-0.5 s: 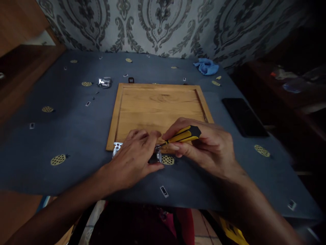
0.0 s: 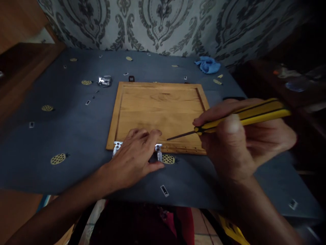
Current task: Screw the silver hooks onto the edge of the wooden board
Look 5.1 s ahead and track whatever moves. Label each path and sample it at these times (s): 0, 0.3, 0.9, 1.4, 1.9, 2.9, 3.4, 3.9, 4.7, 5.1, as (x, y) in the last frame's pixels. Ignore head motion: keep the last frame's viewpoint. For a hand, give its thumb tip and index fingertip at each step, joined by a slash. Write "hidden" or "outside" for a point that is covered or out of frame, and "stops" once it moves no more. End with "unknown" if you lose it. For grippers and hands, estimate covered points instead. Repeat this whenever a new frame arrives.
yellow and black screwdriver: (229, 122) (198, 128) (190, 135) (183, 141) (183, 138) (183, 142) (188, 136) (193, 131) (185, 139) (185, 139)
right hand: (217, 118)/(202, 128) (186, 127)/(181, 132) (178, 135)/(175, 140) (163, 146)/(169, 146) (169, 145)/(174, 149) (169, 155)/(166, 147) unknown

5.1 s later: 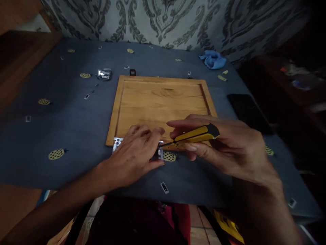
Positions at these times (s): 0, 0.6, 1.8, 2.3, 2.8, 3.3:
yellow and black screwdriver: (192, 136) (191, 137) (187, 128) (199, 106) (180, 104) (169, 107)
left hand: (162, 159)/(165, 137) (162, 160)/(164, 138) (159, 157)/(159, 132) (89, 117)/(83, 107) unknown
right hand: (178, 146)/(165, 128) (178, 145)/(174, 137) (176, 131)/(174, 133) (192, 102)/(187, 100) (186, 96)/(186, 98) (179, 101)/(183, 91)

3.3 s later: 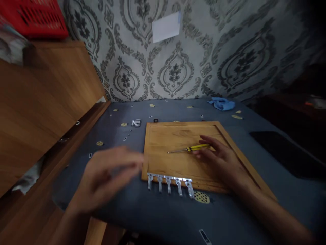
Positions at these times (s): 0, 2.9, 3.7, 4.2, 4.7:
silver hook: hidden (133, 127) (136, 142) (136, 147) (164, 160)
right hand: (198, 145)/(200, 136) (195, 149)/(192, 150) (195, 146)/(193, 148) (198, 148)/(194, 145) (194, 163)/(186, 162)

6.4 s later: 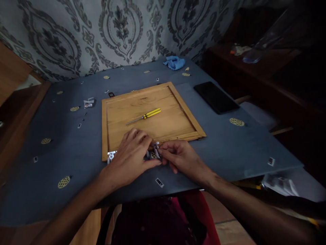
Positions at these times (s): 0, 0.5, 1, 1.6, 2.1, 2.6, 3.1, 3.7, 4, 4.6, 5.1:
left hand: (160, 161)/(152, 149) (158, 156)/(153, 148) (157, 156)/(155, 148) (157, 160)/(151, 146) (159, 161)/(151, 147) (159, 156)/(154, 147) (158, 156)/(153, 146) (161, 157)/(155, 145) stops
right hand: (157, 150)/(160, 158) (158, 149)/(161, 160) (166, 152)/(154, 145) (164, 155)/(153, 150) (163, 154)/(153, 150) (170, 148)/(159, 143) (168, 152)/(157, 147) (168, 152)/(157, 148) (170, 151)/(158, 147) (171, 155)/(158, 147) (172, 155)/(157, 147)

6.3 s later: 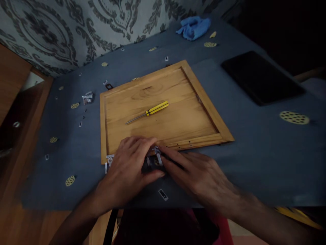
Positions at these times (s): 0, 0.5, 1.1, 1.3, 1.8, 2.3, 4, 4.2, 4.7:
silver hook: (158, 155) (158, 155) (158, 155) (158, 155) (162, 153) (161, 147) (160, 152) (161, 153) (160, 156)
left hand: (159, 167)/(159, 141) (158, 163)/(156, 136) (157, 164)/(153, 135) (157, 164)/(153, 135) (163, 167)/(154, 140) (157, 166)/(149, 139) unknown
right hand: (172, 164)/(158, 158) (174, 165)/(158, 157) (172, 165)/(160, 158) (172, 165)/(162, 160) (182, 163)/(158, 156) (179, 156)/(161, 152) (176, 160)/(158, 156) stops

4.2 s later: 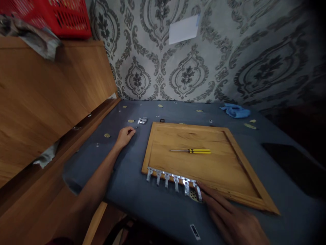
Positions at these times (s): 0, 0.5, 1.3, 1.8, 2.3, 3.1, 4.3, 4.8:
left hand: (137, 131)/(135, 128) (140, 131)/(140, 129) (163, 145)/(160, 147) (189, 163)/(189, 167) (196, 193)/(203, 177) (194, 196)/(200, 166) (194, 198)/(199, 170) (191, 196)/(197, 171)
right hand: (213, 204)/(193, 191) (214, 203)/(194, 190) (211, 204)/(195, 192) (211, 204)/(194, 192) (211, 203)/(194, 189) (217, 209)/(193, 190) (218, 202)/(198, 187) (218, 202)/(200, 189)

